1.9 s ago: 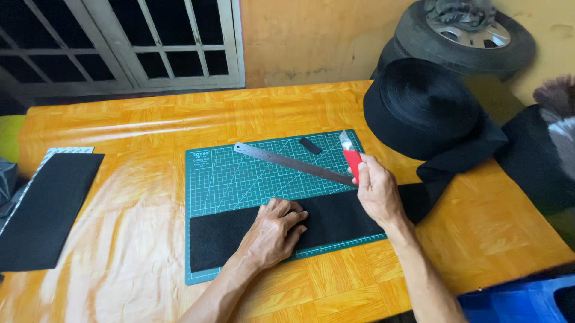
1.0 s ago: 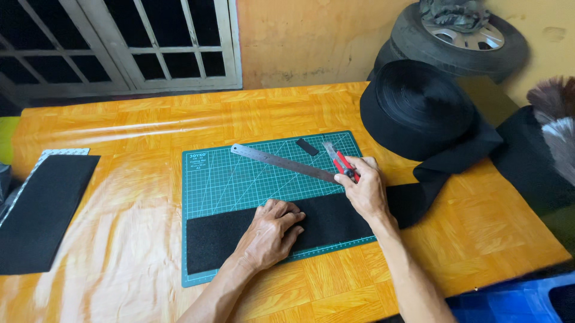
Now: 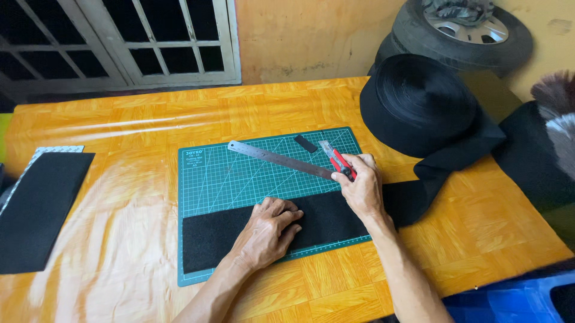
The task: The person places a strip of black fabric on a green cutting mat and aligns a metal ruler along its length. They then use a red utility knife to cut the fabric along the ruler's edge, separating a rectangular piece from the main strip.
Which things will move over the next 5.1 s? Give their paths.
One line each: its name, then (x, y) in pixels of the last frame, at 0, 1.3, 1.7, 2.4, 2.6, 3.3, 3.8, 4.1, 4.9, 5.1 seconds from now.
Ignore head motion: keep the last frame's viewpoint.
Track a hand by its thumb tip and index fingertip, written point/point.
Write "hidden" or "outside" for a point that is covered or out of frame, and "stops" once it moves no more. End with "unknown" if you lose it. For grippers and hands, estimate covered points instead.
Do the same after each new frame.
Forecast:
metal ruler: (295, 165) (295, 165) (288, 163) (273, 147) (283, 135) (314, 212) (302, 229) (303, 228) (293, 233) (292, 231)
red utility knife: (340, 162) (342, 162) (354, 170) stops
left hand: (299, 228)/(303, 214) (297, 228)/(300, 218) (296, 228)/(301, 217) (296, 227)/(300, 218) (297, 228)/(301, 216) (294, 219)/(296, 199) (297, 222)/(297, 207) (299, 226)/(299, 205) (298, 224)/(295, 206) (296, 223)/(294, 203)
right hand: (332, 176)/(340, 156) (339, 170)/(342, 154) (323, 178)/(318, 169) (309, 153)/(309, 155) (326, 155)/(322, 151) (322, 269)/(325, 233) (310, 241)/(314, 214) (310, 232)/(307, 205) (311, 238)/(308, 204) (311, 235)/(311, 201)

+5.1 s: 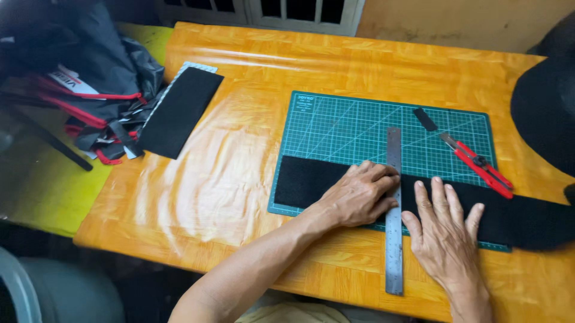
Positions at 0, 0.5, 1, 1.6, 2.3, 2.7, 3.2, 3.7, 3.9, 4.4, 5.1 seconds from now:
right hand: (404, 219)/(417, 184) (413, 218)/(416, 188) (394, 216)/(418, 189) (395, 241)/(426, 201) (392, 232)/(414, 199) (394, 232)/(408, 202) (373, 276)/(418, 237) (382, 281)/(398, 263) (384, 280)/(404, 255) (382, 275)/(406, 256) (384, 252)/(404, 229)

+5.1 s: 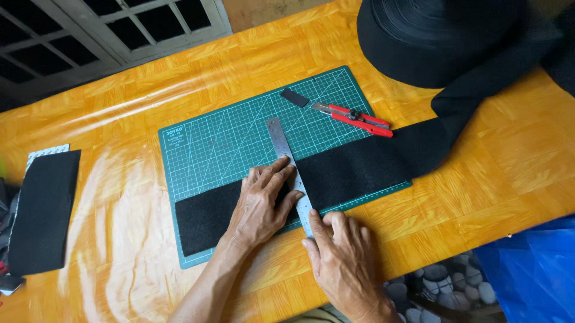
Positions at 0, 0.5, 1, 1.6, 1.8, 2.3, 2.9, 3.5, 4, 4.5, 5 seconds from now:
left hand: (300, 194)/(293, 167) (301, 194)/(293, 165) (301, 199)/(294, 167) (302, 210)/(291, 173) (302, 210)/(290, 174) (302, 208)/(291, 172) (303, 207)/(291, 172) (303, 208)/(290, 174) (304, 209)/(291, 173) (299, 211)/(285, 171) (240, 225)/(213, 192)
right hand: (304, 244)/(310, 214) (304, 244)/(311, 213) (304, 260)/(317, 226) (306, 192)/(302, 194) (300, 181)/(293, 182) (299, 192)/(291, 177) (299, 192)/(293, 171) (298, 194)/(295, 187) (306, 197)/(296, 186) (311, 194)/(299, 167) (315, 197)/(297, 173)

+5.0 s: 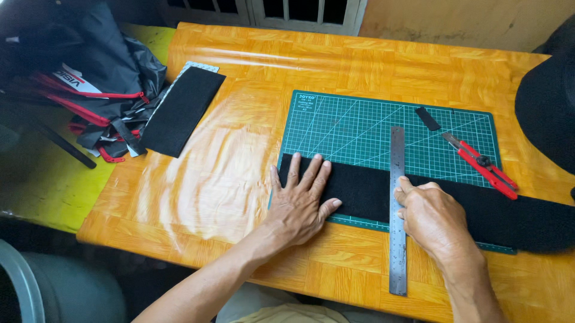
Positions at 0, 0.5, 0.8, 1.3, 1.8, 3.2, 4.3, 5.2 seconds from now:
metal ruler: (397, 206) (396, 207) (399, 207) (409, 206) (408, 210) (410, 206) stops
left hand: (339, 202)/(329, 163) (353, 197)/(333, 160) (397, 212)/(406, 183) (412, 224)/(405, 189) (406, 213)/(406, 188) (404, 219)/(409, 188) stops
right hand: (403, 216)/(395, 186) (394, 215)/(397, 188) (399, 217)/(400, 192) (431, 227)/(416, 193) (382, 254)/(407, 229) (390, 252)/(408, 243) (397, 252)/(411, 245) (395, 252)/(409, 245)

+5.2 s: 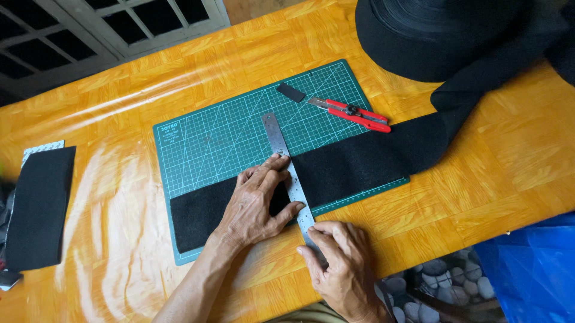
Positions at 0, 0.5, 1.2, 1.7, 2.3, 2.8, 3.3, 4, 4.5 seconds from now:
red utility knife: (352, 114) (352, 114) (335, 156) (326, 176) (303, 173) (295, 166) (295, 166) (315, 180) (297, 169)
right hand: (298, 246)/(308, 232) (350, 134)/(356, 122) (341, 174)/(340, 154) (327, 190)/(326, 156) (304, 194)/(306, 164) (302, 202)/(299, 163) (302, 204)/(301, 168) (315, 204)/(321, 165) (303, 199)/(300, 163)

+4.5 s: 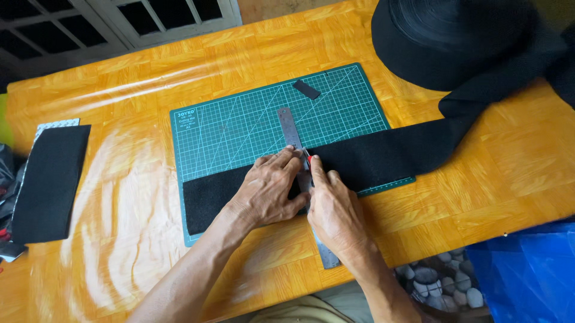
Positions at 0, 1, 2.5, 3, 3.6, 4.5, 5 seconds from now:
red utility knife: (309, 161) (308, 156) (323, 207) (353, 199) (308, 167) (305, 158) (308, 165)
right hand: (314, 191)/(313, 156) (317, 196)/(313, 158) (336, 254)/(329, 211) (345, 219)/(363, 179) (313, 186)/(312, 154) (311, 188)/(309, 155) (309, 189)/(313, 156)

